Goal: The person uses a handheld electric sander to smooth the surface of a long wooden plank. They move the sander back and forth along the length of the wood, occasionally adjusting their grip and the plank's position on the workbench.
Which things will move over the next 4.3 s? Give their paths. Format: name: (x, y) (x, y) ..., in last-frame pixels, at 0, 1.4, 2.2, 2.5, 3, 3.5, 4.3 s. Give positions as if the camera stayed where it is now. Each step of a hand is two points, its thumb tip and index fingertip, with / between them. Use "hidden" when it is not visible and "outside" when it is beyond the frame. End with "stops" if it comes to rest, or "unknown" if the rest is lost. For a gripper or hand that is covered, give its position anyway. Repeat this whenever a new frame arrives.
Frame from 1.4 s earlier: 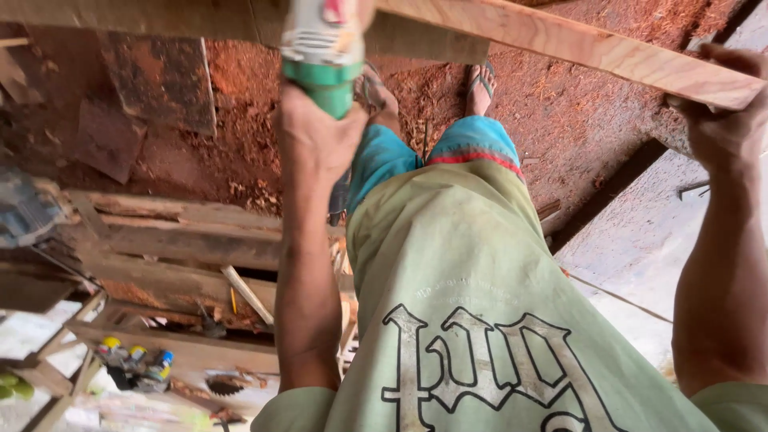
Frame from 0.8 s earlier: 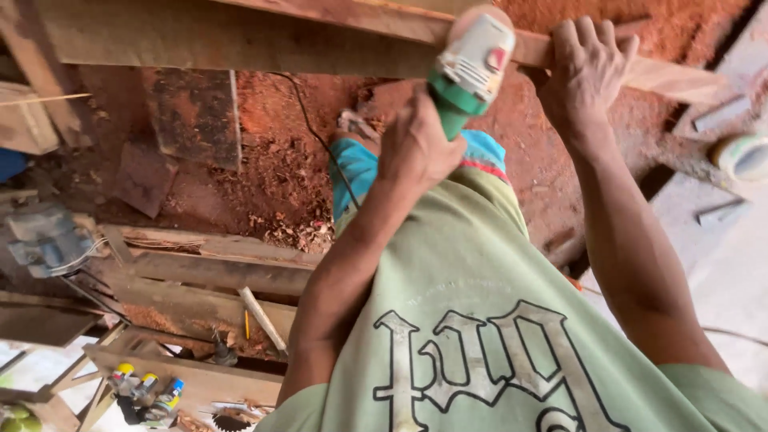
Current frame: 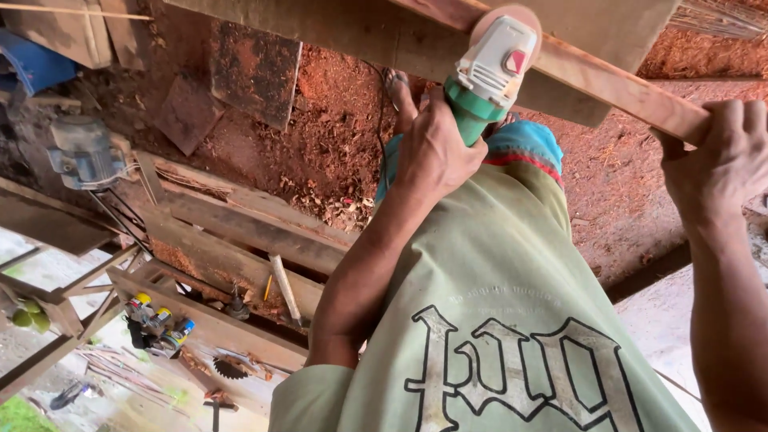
green and white electric sander: (493, 72) outside (553, 111) (500, 74) outside outside outside
long curved wooden plank: (552, 58) (495, 36) (474, 35) (484, 17) outside outside outside
left hand: (484, 138)/(448, 103) (316, 62)/(292, 34) (519, 171)/(503, 118) (472, 142)/(450, 105) (340, 66)/(312, 35) (266, 34)/(232, 5) (177, 3)/outside
right hand: (651, 115)/(710, 121) (664, 132)/(716, 122) (656, 123)/(708, 130) (630, 113)/(670, 104) (502, 28)/(535, 31) (506, 44)/(545, 40) (516, 63)/(554, 43)

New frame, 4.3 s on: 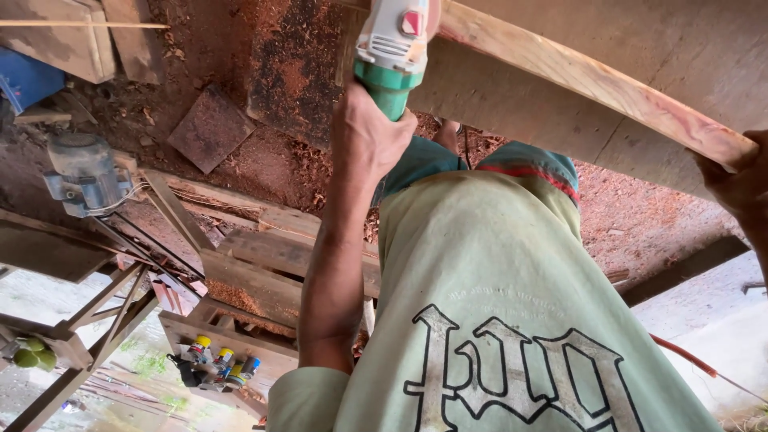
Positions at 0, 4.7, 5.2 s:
green and white electric sander: (394, 50) (363, 36) (492, 122)
long curved wooden plank: (516, 48) hidden (545, 72)
left hand: (410, 114)/(376, 90) (363, 106)/(331, 68) (463, 183)/(446, 136)

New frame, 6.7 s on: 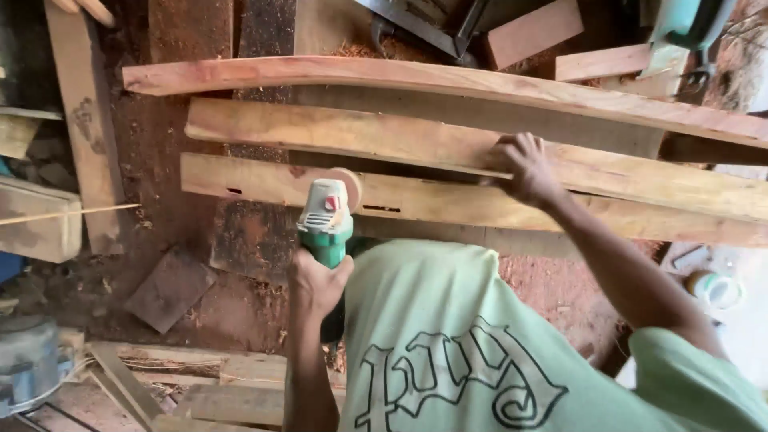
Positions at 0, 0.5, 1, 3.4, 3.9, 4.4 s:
green and white electric sander: (326, 218) (335, 214) (338, 213) (663, 161) (705, 169) (758, 175)
long curved wooden plank: (480, 150) (468, 178) stops
long curved reddish wooden plank: (456, 82) (446, 104) (456, 93) (568, 129) (609, 133) (654, 138)
left hand: (344, 265)/(325, 261) (359, 252)/(334, 248) (362, 250)/(339, 251) (667, 206)/(642, 189) (711, 210)/(687, 196) (762, 217)/(736, 198)
right hand: (481, 182)/(491, 160) (484, 119)/(496, 94) (473, 121)/(496, 93) (731, 167)/(744, 155) unknown

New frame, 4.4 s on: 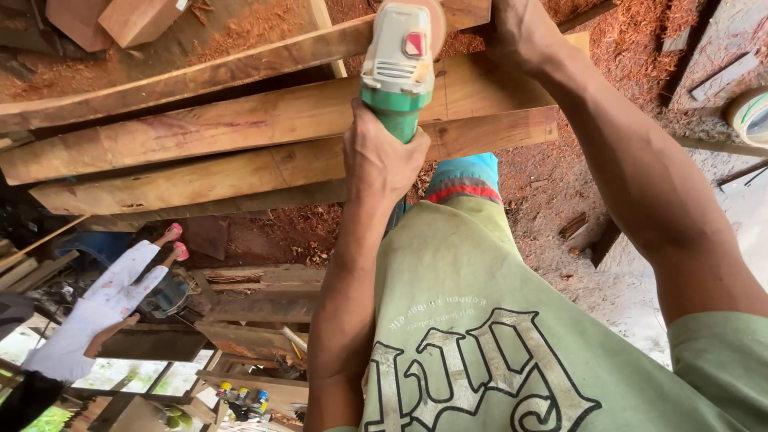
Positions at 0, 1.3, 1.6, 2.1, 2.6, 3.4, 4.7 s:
green and white electric sander: (400, 66) (357, 86) (314, 95) (356, 79) (327, 76) (273, 85) (145, 138)
long curved reddish wooden plank: (258, 64) (247, 74) (257, 74) (223, 76) (195, 77) (253, 63) (268, 64)
left hand: (415, 131)/(379, 112) (384, 142)/(349, 131) (347, 145)/(312, 132) (379, 144)/(351, 124) (349, 141)/(327, 125) (313, 143)/(275, 129) (183, 168)/(157, 163)
right hand: (494, 27)/(465, 2) (470, 21)/outside (474, 22)/outside (462, 13)/outside (448, 46)/outside (440, 14)/outside (456, 13)/outside

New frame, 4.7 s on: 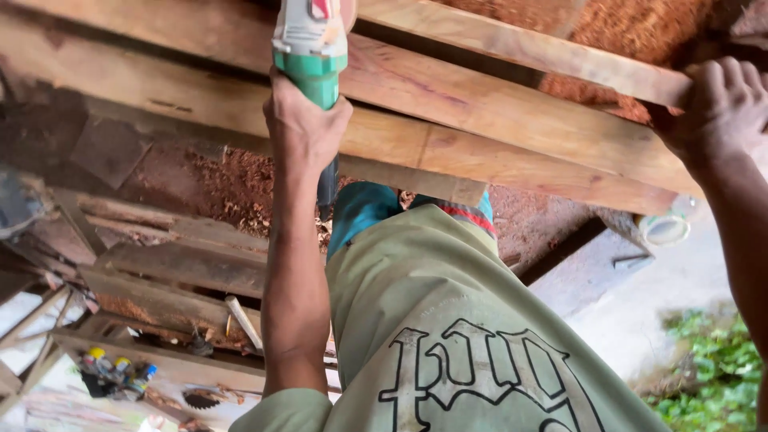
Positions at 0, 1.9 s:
green and white electric sander: (312, 42) (270, 21)
long curved reddish wooden plank: (414, 17) (422, 1)
left hand: (338, 100)/(305, 79) (301, 91)/(255, 59)
right hand: (650, 81)/(689, 81) (644, 92)/(676, 68)

